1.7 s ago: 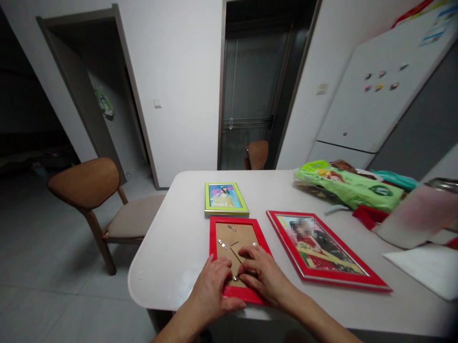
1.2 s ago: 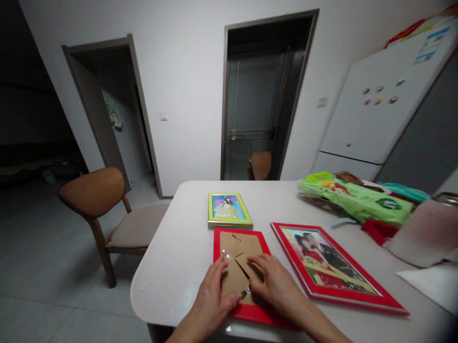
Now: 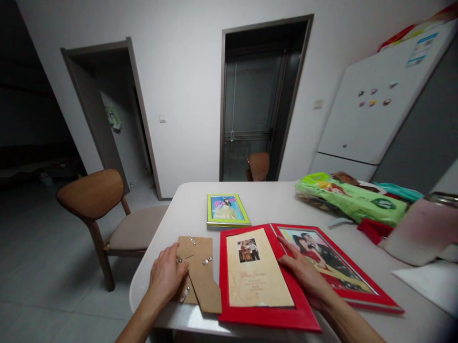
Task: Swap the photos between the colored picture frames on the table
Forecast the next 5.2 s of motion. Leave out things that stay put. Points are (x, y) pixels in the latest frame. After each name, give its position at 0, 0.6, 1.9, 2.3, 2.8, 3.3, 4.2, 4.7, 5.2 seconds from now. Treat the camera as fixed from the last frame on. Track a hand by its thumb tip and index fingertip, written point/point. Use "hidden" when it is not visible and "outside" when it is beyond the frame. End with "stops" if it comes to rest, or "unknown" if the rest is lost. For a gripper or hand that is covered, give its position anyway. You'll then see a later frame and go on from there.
brown backing board with stand: (192, 270) (184, 269) (184, 269) (184, 269) (184, 269) (184, 269) (187, 268) (214, 259) (253, 268)
purple family photo with cream backing paper: (255, 267) (220, 253) (219, 267) (221, 241) (262, 270) (256, 269) (255, 271) (255, 271) hidden
left hand: (187, 264)/(182, 245) (210, 260)/(209, 235) (228, 309)/(226, 273) (218, 258)/(219, 242) (235, 287)/(231, 261) (242, 308)/(238, 275) (184, 323)/(181, 281) (218, 296)/(217, 262) (257, 311)/(248, 274)
right hand: (276, 259)/(277, 237) (275, 253)/(277, 234) (232, 261)/(227, 258) (240, 243)/(237, 237) (270, 252)/(263, 239) (264, 251)/(263, 249) (193, 294)/(193, 272) (237, 277)/(226, 258) (273, 289)/(261, 272)

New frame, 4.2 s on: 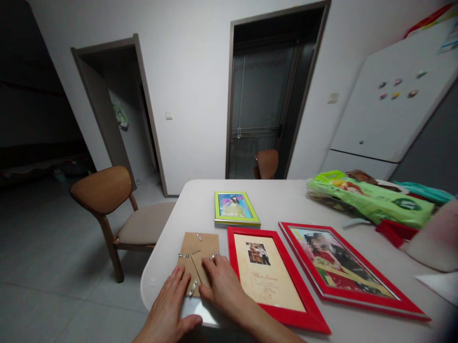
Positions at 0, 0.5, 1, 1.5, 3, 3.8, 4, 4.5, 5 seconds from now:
small red picture frame: (268, 273) (268, 273) (268, 273) (267, 266) (261, 268) (260, 267) (259, 268) (265, 270) (301, 257)
brown backing board with stand: (198, 264) (229, 256) (267, 267) (266, 262) (260, 261) (254, 263) (255, 266) (265, 268) hidden
left hand: (194, 317)/(190, 277) (227, 292)/(227, 259) (267, 309)/(258, 272) (275, 326)/(255, 276) (264, 327)/(253, 297) (264, 328)/(253, 297) (264, 326)/(253, 297) (272, 334)/(259, 287) (294, 283)/(283, 272)
right hand: (202, 289)/(202, 268) (248, 275)/(236, 255) (284, 288)/(271, 270) (277, 261)/(272, 255) (250, 265)/(240, 257) (243, 243)/(243, 245) (248, 234)/(250, 237) (254, 230)/(254, 236) (288, 262)/(272, 261)

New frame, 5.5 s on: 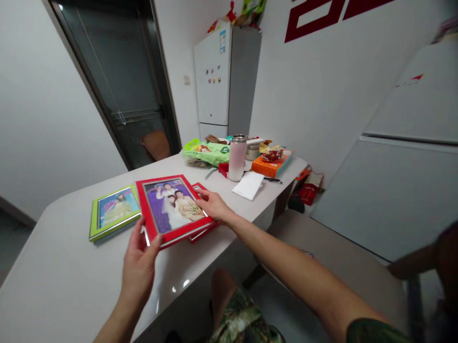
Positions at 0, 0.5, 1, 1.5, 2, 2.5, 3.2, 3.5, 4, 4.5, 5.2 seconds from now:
small red picture frame: (174, 206) (193, 207) (199, 210) (192, 205) stops
purple family photo with cream backing paper: (174, 205) (193, 206) (199, 209) (192, 203) stops
lime green picture frame: (116, 210) (116, 210) (116, 210) (116, 210) (123, 221) (119, 232) (139, 277) (150, 273) (145, 277) (149, 277) (142, 279)
tan backing board with stand: hidden hidden hidden hidden hidden hidden outside (93, 301) (86, 307) (96, 303) (84, 312)
photo of woman in yellow dress with cream backing paper: (116, 209) (116, 209) (116, 209) (116, 209) (123, 221) (119, 231) hidden hidden hidden hidden hidden
left hand: (162, 228)/(146, 214) (191, 232)/(178, 218) (200, 242)/(183, 221) (188, 238)/(171, 214) (129, 249)/(126, 238) (132, 267)/(132, 252) (78, 298)/(87, 268) (109, 307)/(93, 280) (111, 309)/(95, 284) (110, 311)/(97, 283) (110, 310)/(99, 283)

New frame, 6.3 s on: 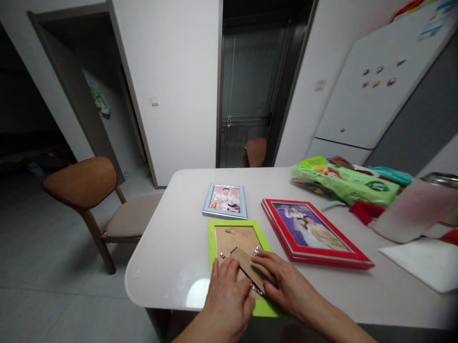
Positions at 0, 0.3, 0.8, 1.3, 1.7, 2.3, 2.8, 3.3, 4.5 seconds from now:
tan backing board with stand: (241, 258) (245, 259) (244, 261) (199, 246) (180, 259) (168, 259) stops
photo of woman in yellow dress with cream backing paper: hidden hidden hidden (248, 258) (247, 259) (241, 245) (210, 252) (211, 254) (254, 254)
left hand: (253, 300)/(255, 287) (258, 312)/(257, 296) (230, 275)/(217, 246) (192, 239)/(193, 237) (172, 249)/(168, 237) (270, 286)/(271, 250) (189, 267)/(191, 248) (192, 270)/(192, 251) (227, 268)/(217, 243)
right hand: (268, 280)/(251, 262) (267, 278)/(253, 266) (259, 275)/(249, 252) (253, 252)/(249, 239) (272, 256)/(268, 239) (265, 241)/(269, 222) (271, 254)/(268, 242) (270, 252)/(265, 245) (264, 240)/(258, 226)

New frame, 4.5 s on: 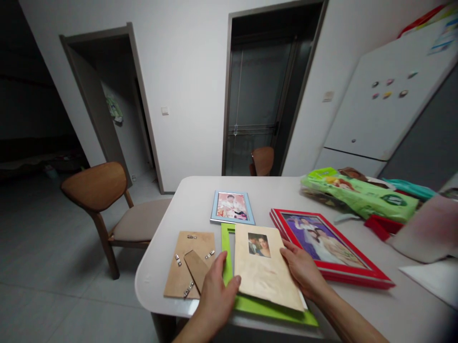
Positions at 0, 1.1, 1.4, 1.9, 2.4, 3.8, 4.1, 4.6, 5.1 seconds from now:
tan backing board with stand: (191, 264) (192, 263) (191, 263) (243, 257) (256, 262) (257, 265) (256, 266) (255, 267) (258, 261)
left hand: (238, 276)/(227, 251) (186, 309)/(186, 269) (183, 294)/(181, 268) (241, 294)/(233, 254) (256, 298)/(246, 265) (262, 326)/(244, 274) (266, 326)/(245, 275) (265, 326)/(245, 275) (260, 328)/(249, 280)
right hand: (276, 250)/(268, 235) (212, 279)/(212, 258) (200, 287)/(194, 259) (264, 278)/(251, 259) (274, 283)/(262, 267) (256, 245)/(250, 243) (244, 234)/(245, 238) (244, 234)/(245, 237) (238, 261)/(236, 267)

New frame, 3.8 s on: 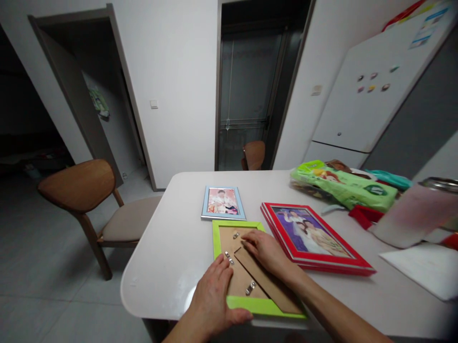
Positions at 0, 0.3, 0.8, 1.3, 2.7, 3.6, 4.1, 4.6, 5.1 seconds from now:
lime green picture frame: (249, 264) (249, 264) (248, 266) (249, 263) (259, 253) (320, 230) (316, 232) stops
tan backing board with stand: (247, 262) (246, 263) (245, 264) (247, 259) (259, 250) hidden hidden hidden (236, 244)
light blue picture frame: (223, 202) (223, 202) (223, 202) (223, 202) (223, 202) (223, 202) (223, 202) (232, 249) (225, 241)
left hand: (252, 325)/(235, 272) (255, 325)/(235, 273) (254, 325)/(235, 273) (250, 326)/(238, 278) (263, 300)/(256, 290) (305, 255)/(299, 237) (241, 227)/(234, 214) (266, 337)/(255, 285) (222, 245)/(213, 228)
right hand: (246, 241)/(241, 240) (235, 230)/(235, 234) (235, 230)/(236, 233) (228, 259)/(227, 265) (298, 260)/(283, 248) (343, 228)/(338, 221) (283, 247)/(272, 234) (268, 262)/(260, 243) (253, 253)/(247, 236)

